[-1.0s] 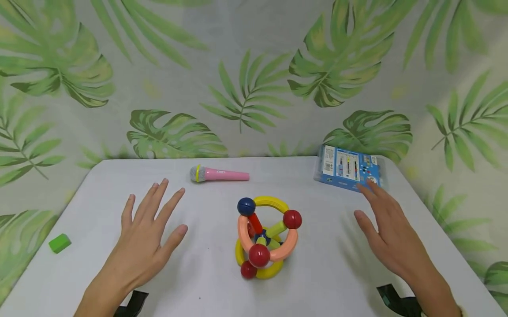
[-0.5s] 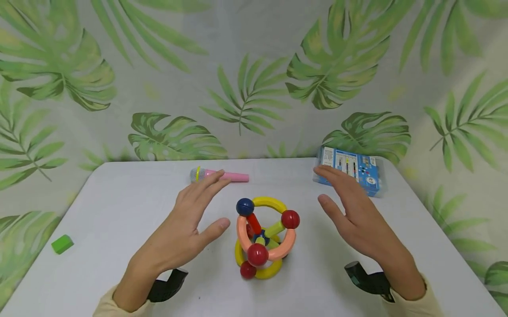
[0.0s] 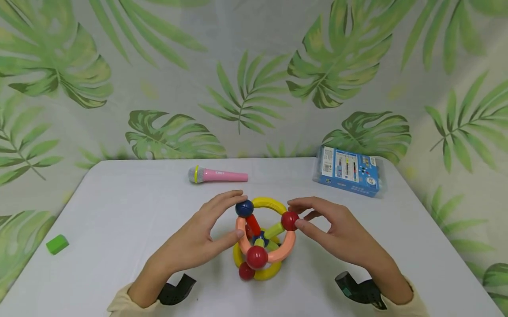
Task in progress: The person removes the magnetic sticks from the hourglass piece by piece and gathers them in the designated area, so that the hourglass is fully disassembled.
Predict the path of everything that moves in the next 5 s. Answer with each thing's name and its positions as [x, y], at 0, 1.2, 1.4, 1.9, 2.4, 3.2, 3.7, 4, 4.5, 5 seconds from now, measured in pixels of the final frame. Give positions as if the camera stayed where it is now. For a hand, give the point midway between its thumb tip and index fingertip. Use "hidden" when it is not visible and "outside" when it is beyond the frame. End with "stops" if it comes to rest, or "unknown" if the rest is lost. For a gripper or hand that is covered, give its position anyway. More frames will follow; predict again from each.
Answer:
peach curved magnetic stick: [285, 248] [288, 235] [289, 235] [286, 241] [301, 229] [325, 206] [326, 205] [335, 221] [339, 222] [344, 221]
right hand: [295, 213] [296, 216] [293, 234] [288, 241] [300, 236] [324, 208] [327, 211] [335, 223] [341, 228] [339, 222]

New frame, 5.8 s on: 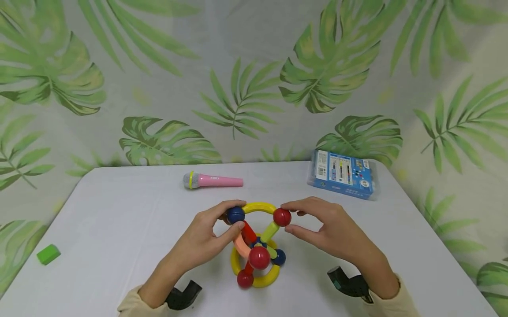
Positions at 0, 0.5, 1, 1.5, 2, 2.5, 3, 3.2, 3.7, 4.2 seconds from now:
peach curved magnetic stick: [240, 245] [241, 244] [243, 246] [243, 246] [243, 246] [247, 246] [255, 243] [256, 244] [260, 245] [253, 235]
red magnetic ball: [259, 258] [259, 258] [259, 258] [259, 258] [259, 258] [268, 256] [280, 247] [281, 247] [287, 247] [294, 245]
left hand: [249, 214] [250, 215] [251, 216] [251, 216] [251, 215] [252, 216] [255, 235] [256, 243] [258, 239] [252, 236]
right hand: [287, 219] [285, 216] [289, 211] [288, 212] [269, 246] [266, 261] [279, 250] [280, 249] [286, 250] [294, 246]

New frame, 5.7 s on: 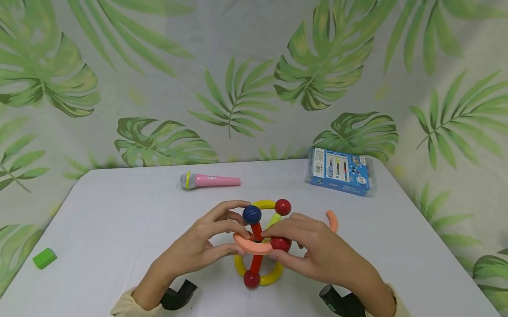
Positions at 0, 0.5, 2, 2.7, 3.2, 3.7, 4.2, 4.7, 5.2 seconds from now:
magnetic stick hourglass structure: [259, 245] [259, 245] [265, 253] stops
yellow curved magnetic stick: [265, 204] [265, 204] [265, 204] [255, 226] [260, 201] [266, 199] [258, 206] [258, 208] [260, 213]
red magnetic ball: [283, 207] [283, 207] [283, 207] [266, 224] [280, 201] [292, 200] [287, 206] [284, 206] [278, 191]
left hand: [250, 245] [252, 242] [255, 246] [254, 245] [254, 244] [255, 236] [259, 238] stops
right hand: [269, 247] [266, 253] [279, 236] [265, 229] [276, 207] [286, 204] [281, 208] [280, 206] [276, 193]

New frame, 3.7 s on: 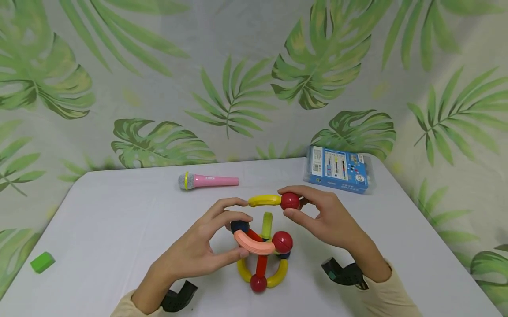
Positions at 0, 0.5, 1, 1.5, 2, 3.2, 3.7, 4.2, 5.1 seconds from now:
yellow curved magnetic stick: [264, 200] [256, 207] [257, 209] [258, 214] [258, 214] [276, 206] [322, 210] [342, 215] [336, 223]
red magnetic ball: [290, 202] [285, 208] [281, 208] [276, 191] [267, 199] stops
right hand: [285, 204] [279, 208] [279, 206] [275, 193] [267, 193] [290, 207] [332, 204] [352, 213] [339, 214]

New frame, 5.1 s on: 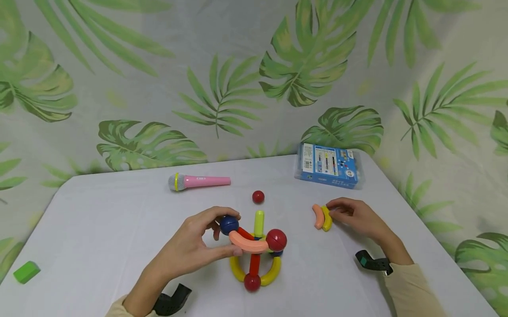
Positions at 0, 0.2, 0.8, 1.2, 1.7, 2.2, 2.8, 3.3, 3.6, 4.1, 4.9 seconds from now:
red magnetic ball: [276, 240] [275, 240] [274, 246] [277, 246] [278, 245] [281, 237] [277, 238] [270, 240] [277, 230] [275, 200] [269, 198]
right hand: [330, 210] [330, 209] [282, 235] [277, 243] [277, 240] [283, 234] [278, 236] [276, 231] [281, 224] [279, 198] [273, 194]

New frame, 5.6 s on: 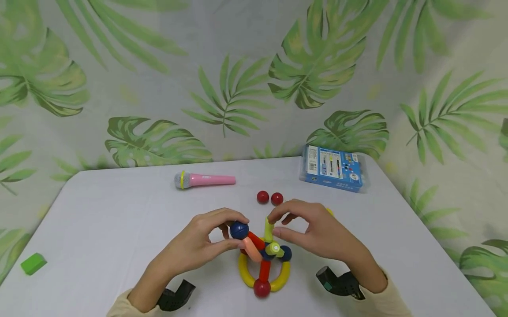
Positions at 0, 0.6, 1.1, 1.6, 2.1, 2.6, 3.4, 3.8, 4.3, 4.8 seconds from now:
peach curved magnetic stick: [252, 250] [253, 251] [254, 253] [263, 252] [309, 219] [340, 205] [340, 222] [337, 221] [339, 222] [342, 224]
right hand: [274, 225] [257, 253] [257, 255] [265, 248] [311, 215] [343, 201] [343, 217] [343, 217] [309, 218] [276, 253]

